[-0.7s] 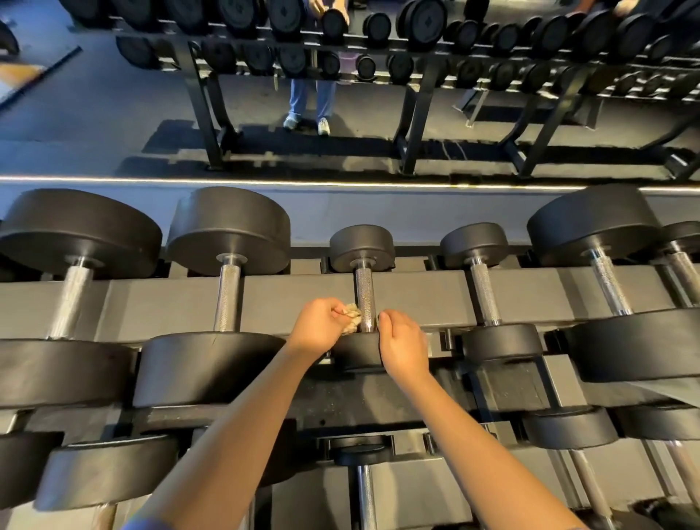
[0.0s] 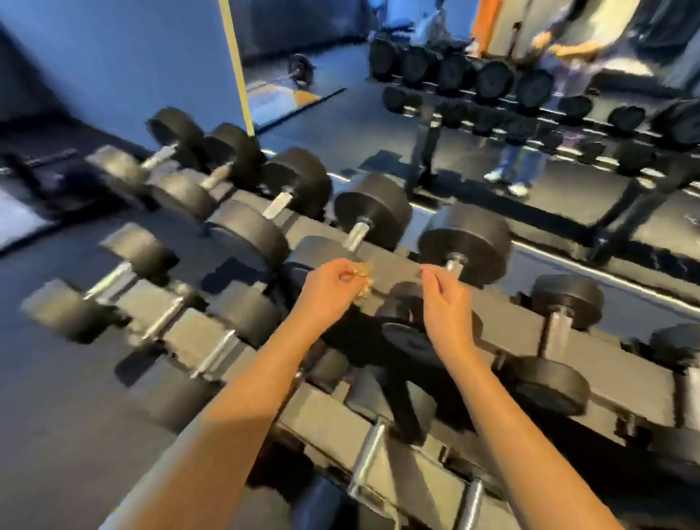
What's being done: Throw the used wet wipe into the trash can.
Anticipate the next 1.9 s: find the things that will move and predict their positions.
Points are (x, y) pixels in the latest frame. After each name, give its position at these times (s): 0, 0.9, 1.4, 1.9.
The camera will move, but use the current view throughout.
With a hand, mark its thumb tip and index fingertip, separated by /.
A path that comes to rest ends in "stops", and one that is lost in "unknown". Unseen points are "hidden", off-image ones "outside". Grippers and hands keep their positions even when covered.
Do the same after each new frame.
crumpled used wet wipe: (362, 278) outside hidden hidden
left hand: (362, 276)/(365, 273) outside unknown
right hand: (428, 269)/(415, 269) outside unknown

